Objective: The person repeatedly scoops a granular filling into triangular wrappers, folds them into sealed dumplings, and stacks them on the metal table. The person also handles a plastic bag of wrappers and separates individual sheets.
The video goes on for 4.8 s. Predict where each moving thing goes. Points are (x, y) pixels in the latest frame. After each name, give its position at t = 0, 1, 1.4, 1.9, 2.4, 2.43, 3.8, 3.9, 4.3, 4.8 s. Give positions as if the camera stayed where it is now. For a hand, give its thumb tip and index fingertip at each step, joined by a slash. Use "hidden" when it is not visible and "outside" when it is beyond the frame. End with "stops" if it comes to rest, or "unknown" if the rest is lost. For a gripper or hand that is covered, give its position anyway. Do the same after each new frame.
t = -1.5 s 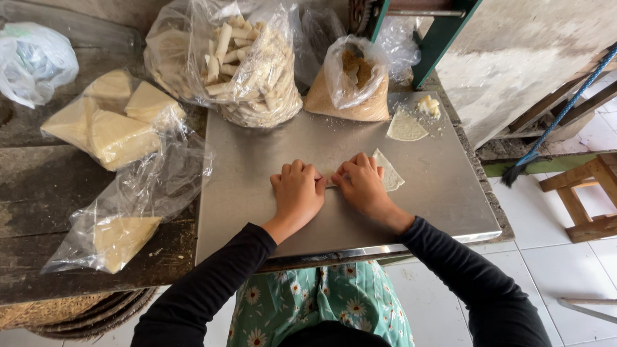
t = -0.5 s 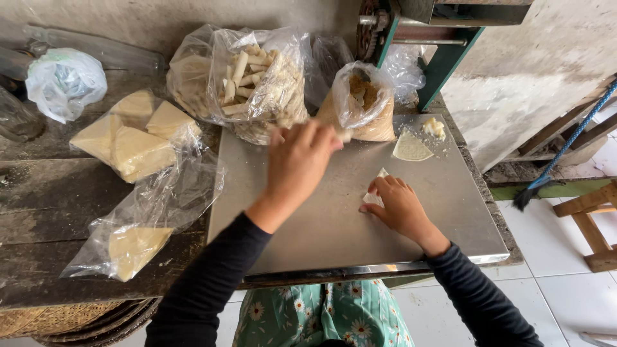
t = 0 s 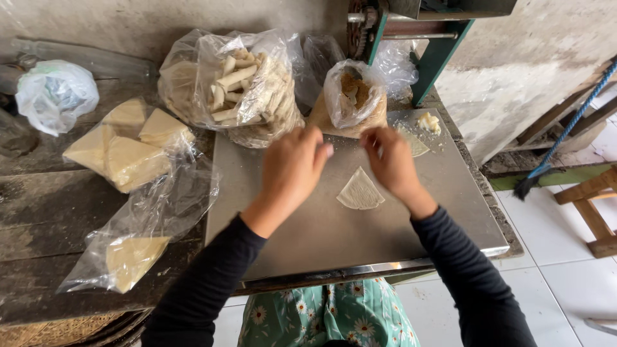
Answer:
small plastic spoon: (351, 75) (340, 92) (340, 76) (344, 81) (371, 88) (373, 90) (371, 200) (378, 192) (352, 99) (343, 90)
left hand: (328, 147)/(314, 145) (342, 193)/(337, 188) (338, 194)/(336, 188) (335, 192)/(335, 188) (336, 198)/(334, 190) (336, 198)/(334, 190) (338, 197)/(336, 188) (339, 197)/(335, 189) (348, 194)/(342, 188) (348, 198)/(348, 189)
right hand: (364, 141)/(364, 138) (353, 104)/(354, 104) (348, 68)/(355, 71) (355, 76)/(356, 78) (402, 82)/(399, 84) (405, 88)/(401, 90) (388, 221)/(383, 212) (390, 212)/(389, 204) (362, 109)/(363, 101) (373, 199)/(379, 195)

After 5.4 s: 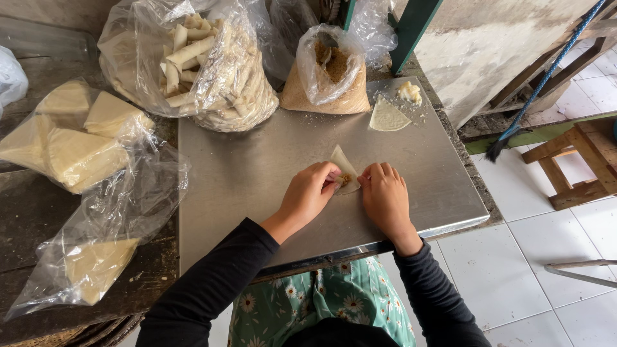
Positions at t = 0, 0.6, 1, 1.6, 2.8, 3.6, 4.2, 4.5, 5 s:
triangular pastry wrapper (roll): (343, 173) (339, 170) (338, 164) (337, 163) (336, 170) (335, 161) (340, 165) (325, 120) (172, 34)
triangular pastry wrapper (roll): (388, 117) (388, 117) (388, 117) (388, 117) (388, 117) (388, 117) (381, 109) (404, 98) (348, 161)
left hand: (337, 183)/(337, 174) (335, 198)/(336, 185) (340, 188)/(330, 179) (330, 180)/(328, 181) (332, 170)/(326, 168) (331, 136)/(325, 137) (341, 177)/(333, 169) (312, 131)/(311, 129) (183, 41)/(165, 27)
right hand: (361, 175)/(366, 175) (344, 187)/(339, 179) (343, 179)/(342, 176) (344, 183)/(344, 178) (345, 169)/(343, 167) (344, 122)/(348, 118) (383, 108)/(383, 108) (421, 84)/(421, 87) (349, 115)/(350, 112)

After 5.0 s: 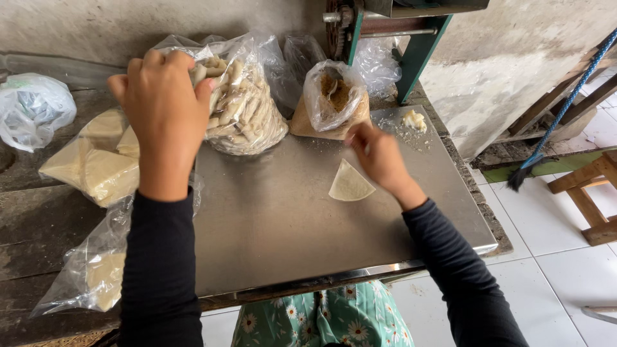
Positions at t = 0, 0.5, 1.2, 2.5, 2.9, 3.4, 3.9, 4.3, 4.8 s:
small plastic spoon: (330, 87) (329, 89) (337, 81) (336, 83) (338, 80) (347, 87) (373, 88) (367, 182) (352, 197)
left hand: (206, 80)/(192, 70) (344, 193)/(326, 184) (334, 185)/(331, 185) (332, 186)/(330, 184) (333, 185)/(329, 183) (329, 186)/(330, 181) (327, 188)/(328, 182) stops
right hand: (349, 140)/(350, 137) (334, 89)/(326, 90) (333, 64)/(336, 64) (340, 71)/(336, 73) (346, 64)/(348, 70) (364, 72)/(359, 77) (402, 78)/(395, 83) (391, 175)/(383, 176) (379, 218)/(363, 201)

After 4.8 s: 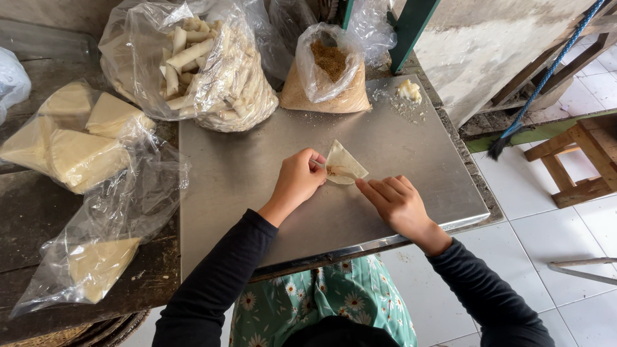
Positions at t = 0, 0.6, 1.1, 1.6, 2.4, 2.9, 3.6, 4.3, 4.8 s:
small plastic spoon: (348, 175) (364, 60) (343, 50) (357, 143) (359, 164) (337, 61) stops
left hand: (322, 171)/(322, 163) (324, 171)/(323, 164) (322, 169)/(321, 163) (325, 170)/(322, 161) (326, 170)/(322, 160) (334, 171)/(330, 161) (338, 173)/(335, 173) (342, 191)/(334, 182) (339, 180)/(334, 180)
right hand: (377, 197)/(361, 179) (389, 66)/(388, 63) (368, 37)/(362, 42) (383, 136)/(375, 137) (384, 178)/(377, 172) (343, 57)/(355, 28) (362, 170)/(368, 168) (357, 170)/(363, 168) (346, 179)/(343, 171)

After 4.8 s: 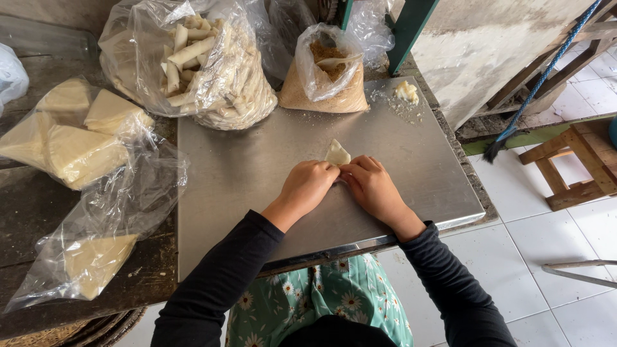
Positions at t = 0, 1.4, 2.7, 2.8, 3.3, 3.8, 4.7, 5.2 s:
triangular pastry wrapper (roll): (338, 159) (335, 159) (337, 157) (337, 157) (335, 147) (298, 105) hidden hidden
clear bag of rolled dumplings: (211, 67) (211, 67) (211, 67) (211, 67) (211, 67) (211, 67) (210, 51) (213, 57)
left hand: (336, 178)/(331, 178) (335, 166)/(328, 165) (332, 157)/(329, 157) (331, 157)/(325, 154) (326, 129)/(321, 123) (197, 75)/(165, 69) outside outside
right hand: (344, 177)/(341, 169) (338, 164)/(345, 163) (344, 154)/(345, 153) (342, 153)/(347, 150) (335, 125)/(344, 124) (309, 107)/(312, 106) outside outside

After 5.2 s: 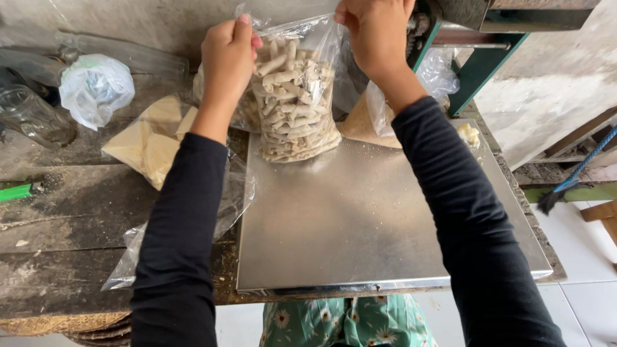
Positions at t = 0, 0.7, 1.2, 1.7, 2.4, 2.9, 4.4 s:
clear plastic bag of triangular wrappers: (131, 251) (131, 251) (182, 233) (174, 211) (274, 202) (282, 204) (296, 218)
left hand: (246, 15)/(257, 46) (195, 201)/(177, 186) (151, 258)/(145, 257) (131, 255)/(134, 254) (209, 203)/(213, 202) (224, 202)/(230, 201) (245, 197)/(256, 186)
right hand: (347, 14)/(342, 17) (334, 86)/(342, 71) (215, 224)/(204, 217) (238, 170)/(229, 169) (257, 219)/(236, 180) (259, 219)/(245, 192) (289, 210)/(284, 195)

